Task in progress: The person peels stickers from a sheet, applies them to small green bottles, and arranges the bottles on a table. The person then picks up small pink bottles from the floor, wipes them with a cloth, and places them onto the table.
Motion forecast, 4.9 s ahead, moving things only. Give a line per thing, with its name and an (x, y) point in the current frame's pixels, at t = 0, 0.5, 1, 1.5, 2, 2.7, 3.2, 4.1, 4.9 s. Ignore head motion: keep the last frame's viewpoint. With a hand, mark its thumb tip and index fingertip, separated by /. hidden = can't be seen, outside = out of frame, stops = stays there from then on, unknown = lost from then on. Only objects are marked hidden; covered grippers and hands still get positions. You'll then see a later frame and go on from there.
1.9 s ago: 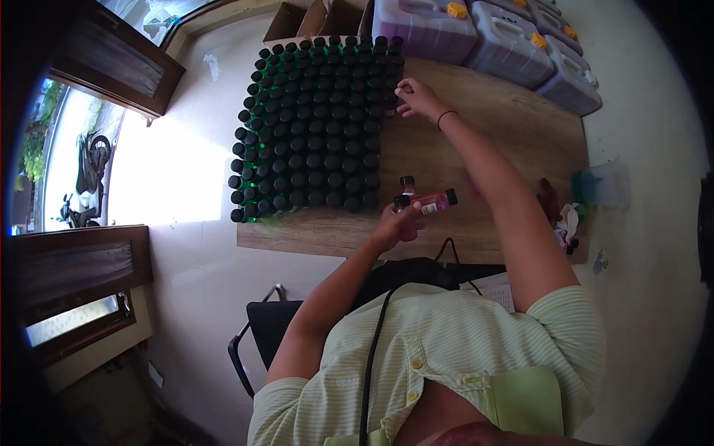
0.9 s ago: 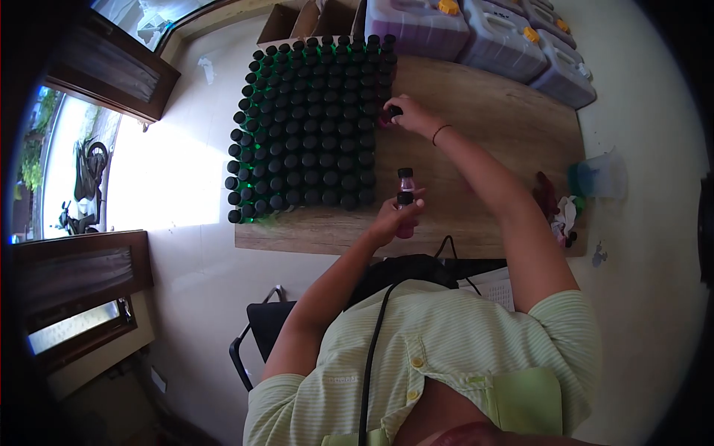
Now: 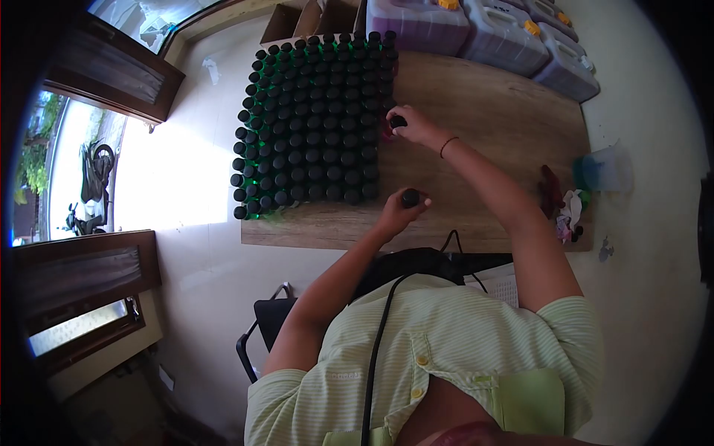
small pink bottle with black cap: (409, 203) (412, 187) (425, 76) (410, 51) (408, 45) stops
small pink bottle with black cap: (476, 168) (476, 168) (476, 168) (476, 168) (476, 168) (476, 168) (457, 119) (424, 67) (402, 58)
left hand: (428, 203)/(424, 197) (424, 203)/(414, 182) (406, 225)/(414, 209) stops
right hand: (395, 133)/(389, 118) (405, 186)/(402, 169) (423, 74)/(423, 65) (408, 46)/(411, 41) (404, 39)/(409, 38) (455, 121)/(459, 113) (463, 111)/(463, 114) (427, 63)/(425, 58) (456, 80)/(457, 66)

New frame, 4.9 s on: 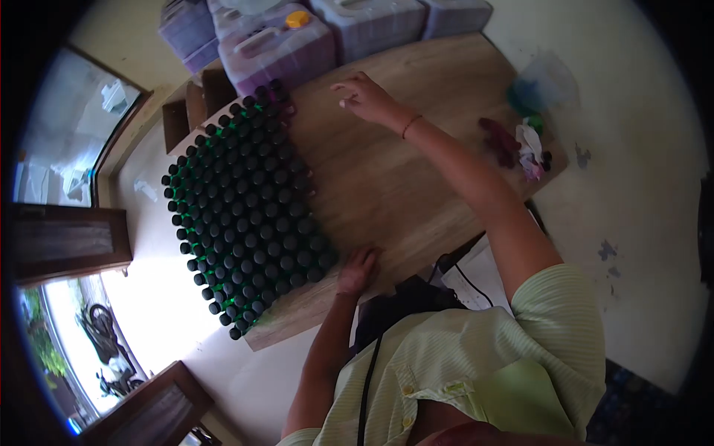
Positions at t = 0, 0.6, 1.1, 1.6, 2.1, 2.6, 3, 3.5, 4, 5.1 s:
stack of white sticker sheets: (480, 279) (480, 279) (480, 279) (548, 246) (572, 237) (651, 263) (603, 164) (499, 34) outside outside
left hand: (377, 265)/(379, 250) (378, 263)/(385, 251) (433, 252)/(437, 234) (450, 242)/(440, 222) (450, 242)/(441, 222) (456, 239)/(453, 217) (542, 193)/(521, 176) (433, 11)/outside outside (424, 110)/(412, 83)
right hand: (342, 102)/(334, 88) (477, 357)/(475, 356) (488, 327)/(489, 326) (503, 287)/(506, 294) (525, 284)/(528, 283) (627, 306)/(633, 299) (653, 226)/(659, 199) (605, 93)/(604, 71) (594, 208)/(596, 201) (491, 359)/(492, 356)

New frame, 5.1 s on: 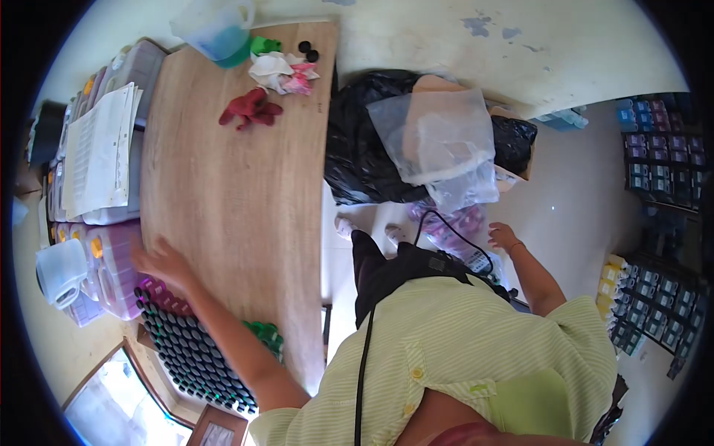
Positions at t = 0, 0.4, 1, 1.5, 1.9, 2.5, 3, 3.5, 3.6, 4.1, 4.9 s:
left hand: (158, 233)/(135, 241) (319, 301)/(290, 295) (322, 303)/(293, 296) (320, 303)/(291, 296) (267, 303)/(227, 323) (308, 281)/(271, 275) (324, 210)/(302, 188) (317, 207)/(294, 190) (322, 205)/(295, 189) (324, 206)/(289, 196) (314, 212)/(292, 193)
right hand: (488, 231)/(488, 225) (515, 248)/(512, 242) (488, 292)/(485, 287) (468, 265)/(464, 258) (456, 244)/(451, 236) (464, 249)/(461, 244) (453, 244)/(452, 239) (457, 201)/(461, 196) (455, 201)/(460, 197) (455, 203)/(460, 198) (456, 194)/(462, 189)

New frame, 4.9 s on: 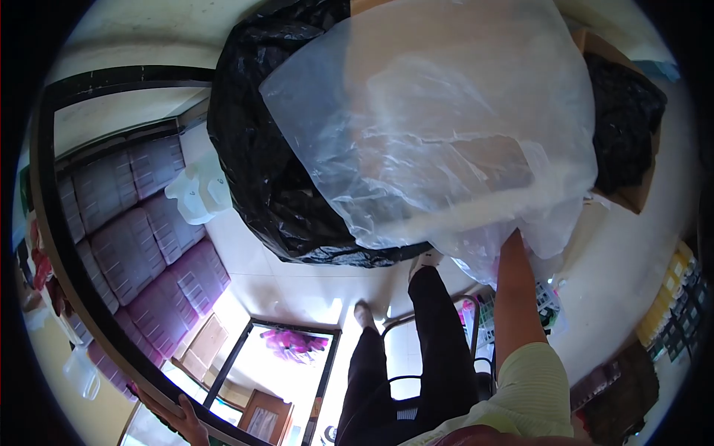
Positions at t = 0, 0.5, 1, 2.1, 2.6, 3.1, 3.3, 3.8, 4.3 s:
small pink bottle with black cap: hidden (521, 247) (448, 330) hidden hidden (304, 418) outside outside outside
small pink bottle with black cap: hidden hidden hidden hidden hidden (483, 355) outside outside outside
small pink bottle with black cap: hidden hidden hidden hidden (510, 206) (503, 332) (428, 440) outside outside
left hand: (176, 396)/(139, 389) (179, 395)/(144, 388) (468, 311)/(457, 294) (211, 403)/(191, 405) (207, 400)/(193, 401) (308, 403)/(316, 394) outside/(374, 445) unknown
right hand: (506, 200)/(517, 187) (513, 249)/(527, 234) (462, 327)/(456, 311) (499, 215)/(508, 209) (503, 212)/(509, 206) (489, 357)/(487, 336) outside/(399, 443) outside unknown

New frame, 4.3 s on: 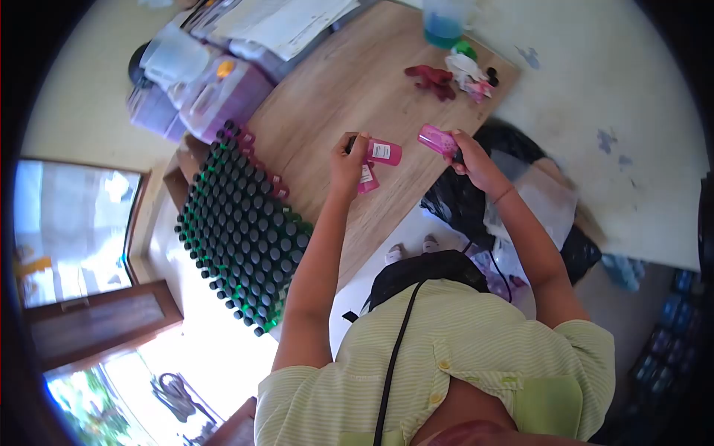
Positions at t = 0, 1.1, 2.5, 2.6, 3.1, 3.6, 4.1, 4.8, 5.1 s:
small pink bottle with black cap: (365, 176) (344, 186) (359, 199) (354, 203) hidden hidden hidden hidden hidden
small pink bottle with black cap: (378, 151) (338, 171) (338, 171) (334, 176) (334, 166) (329, 163) (328, 167) (328, 172) (325, 173)
small pink bottle with black cap: (440, 142) (393, 147) (393, 147) (393, 147) hidden hidden hidden hidden hidden
crumpled white cloth with pink stains: (470, 76) (461, 71) (356, 145) (382, 123) (399, 143) (395, 134) (407, 139) (381, 146) (365, 152)
left hand: (366, 134)/(371, 141) (350, 169)/(335, 162) (353, 168)/(333, 159) (349, 173)/(322, 160) (346, 163)/(323, 156) (343, 161)/(319, 152) (336, 161)/(322, 158) (335, 182)/(318, 169) (343, 180)/(317, 172)
right hand: (457, 131)/(440, 139) (458, 72)/(455, 57) (348, 118)/(354, 129) (368, 108)/(379, 115) (386, 122)/(397, 126) (385, 104)/(399, 119) (398, 111)/(413, 124) (374, 114)/(390, 126) (359, 116)/(375, 126)

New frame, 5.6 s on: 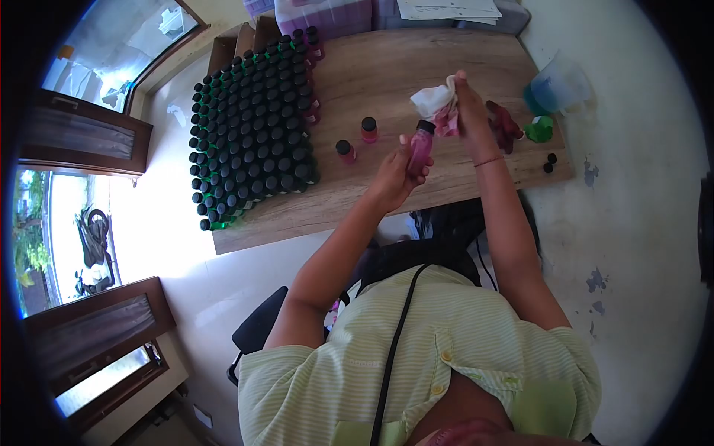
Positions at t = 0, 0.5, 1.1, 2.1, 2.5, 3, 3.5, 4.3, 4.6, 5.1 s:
small pink bottle with black cap: (346, 152) (346, 152) (346, 152) (324, 136) (319, 110) (338, 69) (323, 38) (320, 39) (305, 32) (305, 32)
small pink bottle with black cap: (369, 130) (369, 130) (369, 130) (325, 32) (311, 26) stops
small pink bottle with black cap: (421, 149) (410, 149) (356, 180) (359, 174) (350, 145) (340, 111) (348, 132) (349, 123) (345, 109) (326, 55)
crumpled white cloth with pink stains: (438, 107) (415, 133) (467, 135) (368, 70) stops
left hand: (402, 137)/(423, 148) (411, 134)/(424, 130) (368, 179)/(359, 154) (347, 168)/(346, 146) (346, 141)/(345, 123) (344, 100)/(335, 87) (353, 130)/(342, 119) (355, 121)/(339, 112) (354, 112)/(339, 103) (360, 136)/(346, 114)
right hand: (463, 74)/(442, 93) (419, 125)/(411, 133) (460, 119)/(469, 109) (324, 32)/(327, 26) (322, 60)/(319, 58) (343, 77)/(346, 67) (326, 45)/(322, 35) (320, 36)/(329, 31) (325, 96)/(324, 87) (326, 52)/(318, 48)

